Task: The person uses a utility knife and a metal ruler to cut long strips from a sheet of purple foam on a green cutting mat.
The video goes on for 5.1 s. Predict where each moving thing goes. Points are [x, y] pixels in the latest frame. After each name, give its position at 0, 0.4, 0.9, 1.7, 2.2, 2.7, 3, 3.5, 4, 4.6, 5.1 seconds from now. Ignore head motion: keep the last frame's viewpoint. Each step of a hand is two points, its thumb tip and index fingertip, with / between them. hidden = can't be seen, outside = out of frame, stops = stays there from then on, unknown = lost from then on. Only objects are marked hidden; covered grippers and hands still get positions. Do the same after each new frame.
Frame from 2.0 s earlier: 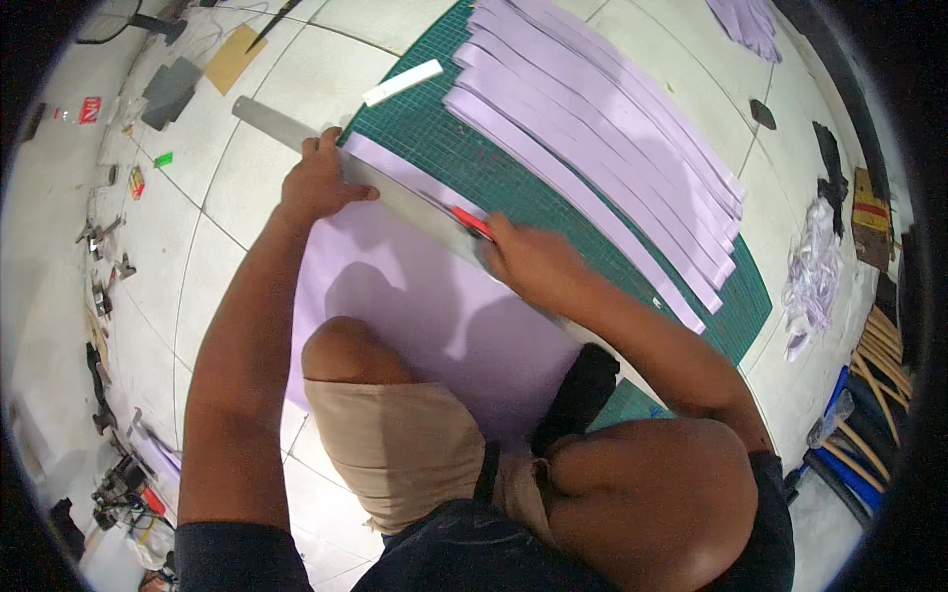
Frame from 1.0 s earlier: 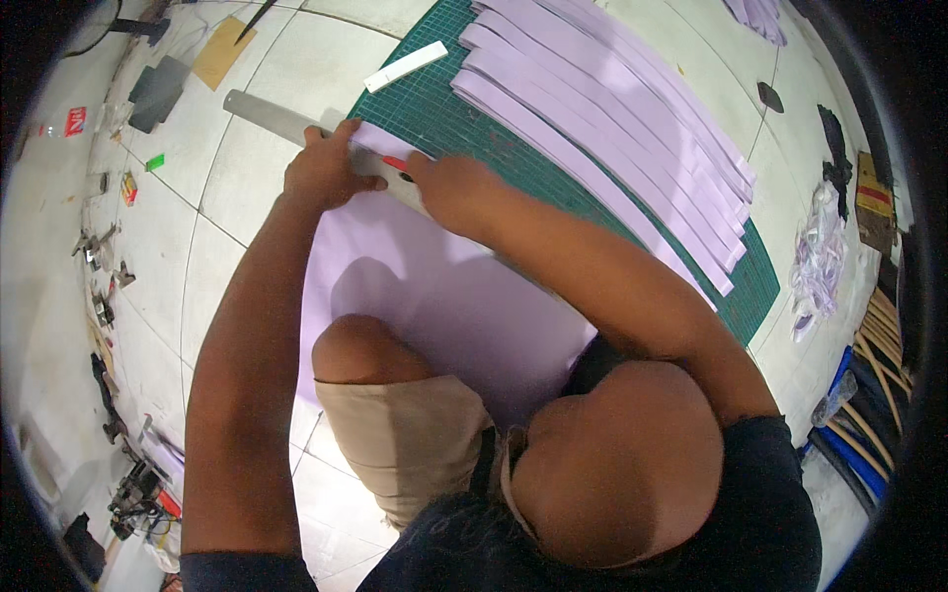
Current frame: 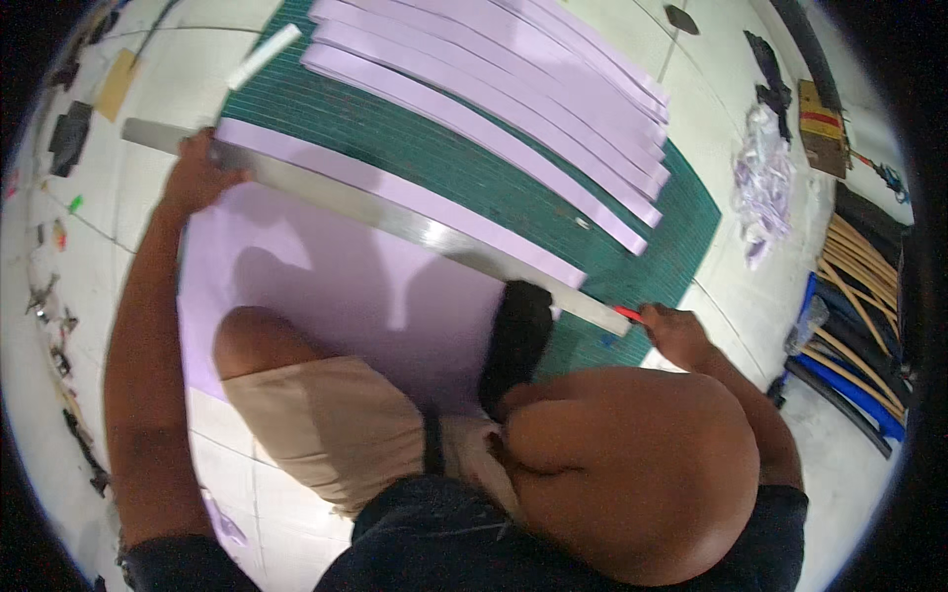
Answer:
red utility knife: [628, 314] [433, 186] [379, 173] [463, 146] [540, 209] [623, 241] [640, 266] [598, 287] [596, 298] [612, 292] [604, 307]
long metal ruler: [378, 212] [378, 212] [378, 212] [378, 212] [378, 212] [378, 212] [378, 212] [396, 202] [374, 209] stops
long purple foam strip: [407, 194] [407, 194] [369, 164] [356, 157] [337, 113] [483, 157] [490, 161] stops
left hand: [239, 175]/[212, 122] [258, 177]/[223, 125] [260, 123]/[240, 126] [223, 94]/[219, 95] [111, 46]/[132, 32] [297, 67]/[288, 69] [295, 86]/[265, 81] [265, 196]/[235, 156] [262, 194]/[217, 160] [275, 199]/[234, 162] [293, 192]/[242, 156]
right hand: [650, 328]/[649, 317] [455, 214]/[469, 198] [386, 196]/[399, 180] [423, 189]/[463, 159] [505, 241]/[536, 211] [611, 266]/[634, 252] [615, 288]/[642, 280] [577, 319]/[605, 296] [562, 324]/[594, 287] [575, 303]/[601, 292] [573, 317]/[601, 310]

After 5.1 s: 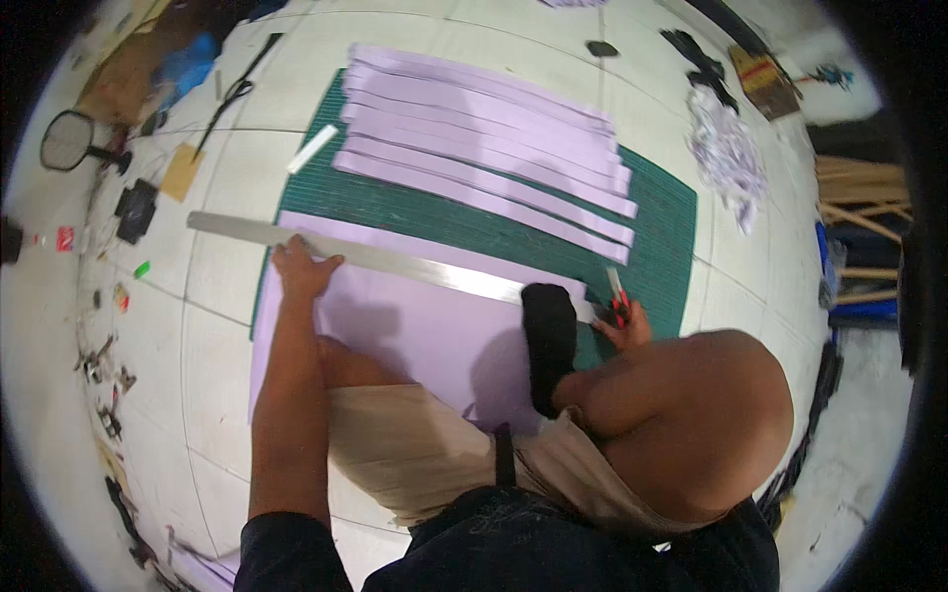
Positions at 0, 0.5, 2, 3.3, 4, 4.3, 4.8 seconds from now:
red utility knife: [621, 303] [614, 308] [291, 157] [608, 237] [606, 242] [610, 243] [539, 169]
long metal ruler: [403, 265] [409, 275] [375, 284] [431, 281] [432, 284] [433, 282] [379, 266]
small white rectangular spacer: [311, 149] [311, 149] [298, 168] [588, 270] [587, 274] [589, 273] [522, 216]
left hand: [340, 261]/[294, 236] [325, 264]/[286, 239] [329, 262]/[294, 258] [330, 276]/[287, 238] [329, 278]/[285, 239] [333, 275]/[287, 238] [345, 270]/[286, 247]
right hand: [596, 321]/[619, 309] [592, 328]/[613, 312] [306, 146]/[305, 144] [593, 255]/[596, 238] [591, 257]/[595, 243] [593, 257]/[596, 242] [520, 191]/[521, 176]

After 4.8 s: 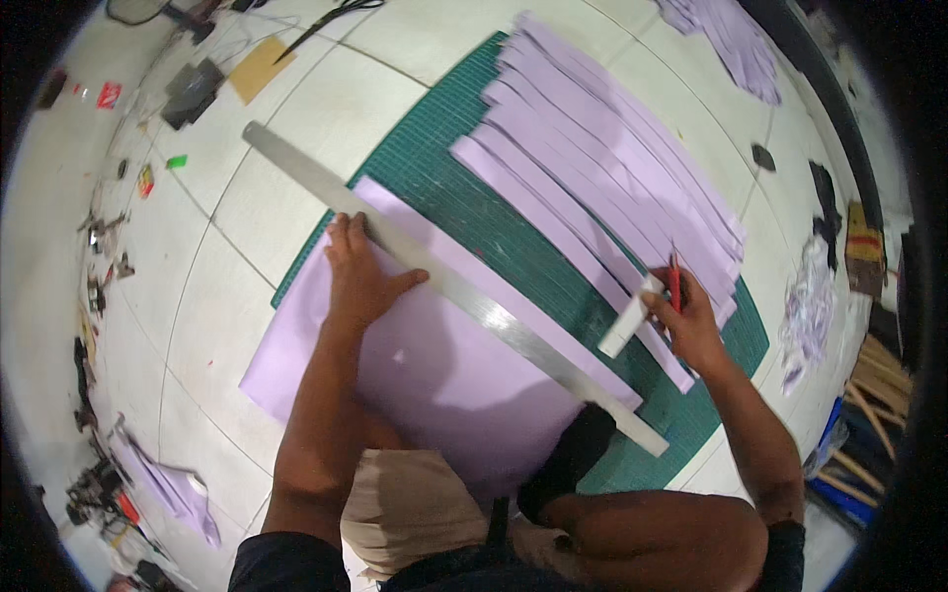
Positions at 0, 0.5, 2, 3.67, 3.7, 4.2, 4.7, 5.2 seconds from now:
red utility knife: [675, 281] [443, 124] [476, 142] [677, 360] [678, 359] [669, 371] [725, 371] [445, 233]
long metal ruler: [456, 287] [438, 263] [441, 264] [507, 326] stops
small white rectangular spacer: [631, 315] [377, 167] [391, 191] [659, 387] [660, 387] [655, 387] [698, 400] [712, 396]
left hand: [417, 274]/[358, 216] [436, 278]/[372, 216] [433, 277]/[372, 220] [404, 257]/[353, 200] [403, 257]/[352, 200] [392, 265]/[346, 205] [350, 237]/[336, 207] [381, 246]/[342, 193]
right hand: [647, 295]/[652, 272] [417, 144]/[435, 131] [442, 163]/[459, 144] [662, 366]/[670, 350] [662, 366]/[669, 351] [655, 372]/[665, 356] [711, 370]/[718, 374] [470, 265]/[475, 249]

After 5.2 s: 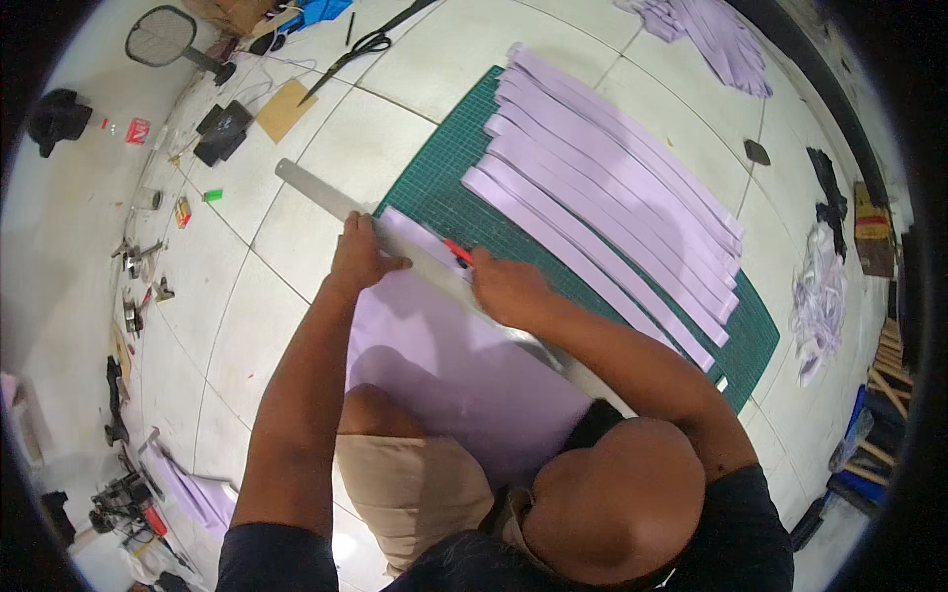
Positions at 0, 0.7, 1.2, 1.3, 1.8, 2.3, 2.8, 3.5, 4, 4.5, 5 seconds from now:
red utility knife: [458, 252] [401, 235] [536, 327] [576, 353] [675, 429] [535, 289] [407, 238] [499, 293] [667, 429] [691, 392] [412, 243]
left hand: [403, 266]/[366, 220] [404, 269]/[390, 208] [402, 260]/[387, 202] [407, 256]/[390, 200] [388, 252]/[381, 197] [405, 262]/[370, 196] [409, 264]/[375, 196] [405, 258]/[393, 199] [387, 250]/[381, 195] [407, 258]/[384, 192] [412, 264]/[368, 197]
right hand: [481, 278]/[485, 265] [421, 257]/[425, 246] [557, 348]/[555, 336] [595, 376]/[591, 361] [685, 448]/[687, 436] [551, 318]/[561, 308] [426, 263]/[430, 251] [525, 316]/[521, 302] [679, 449]/[679, 435] [693, 413]/[699, 397] [432, 267]/[439, 254]

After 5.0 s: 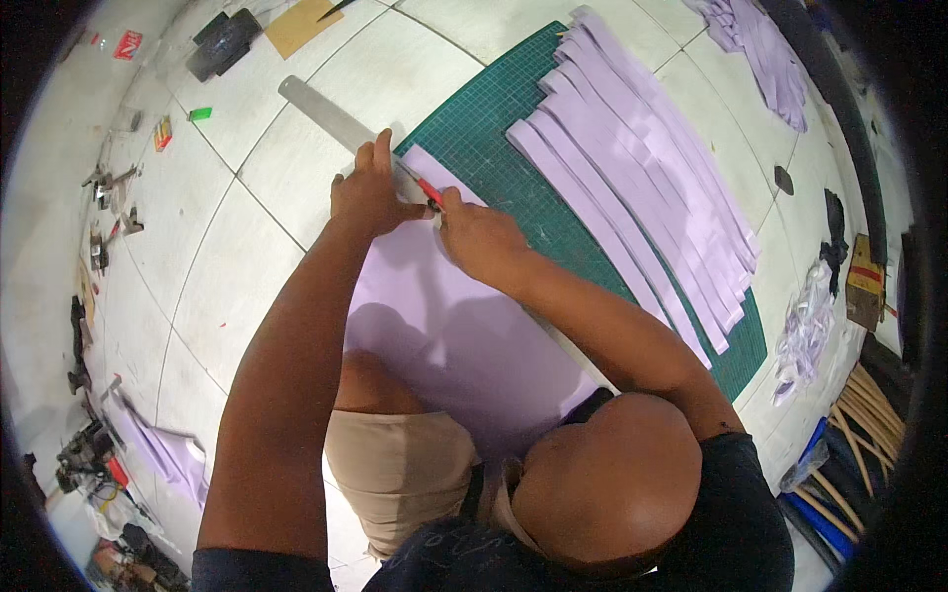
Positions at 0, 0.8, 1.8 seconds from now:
red utility knife: [430, 192] [495, 244] [636, 344]
right hand: [449, 223]/[458, 210] [523, 265]/[518, 252] [643, 371]/[652, 356]

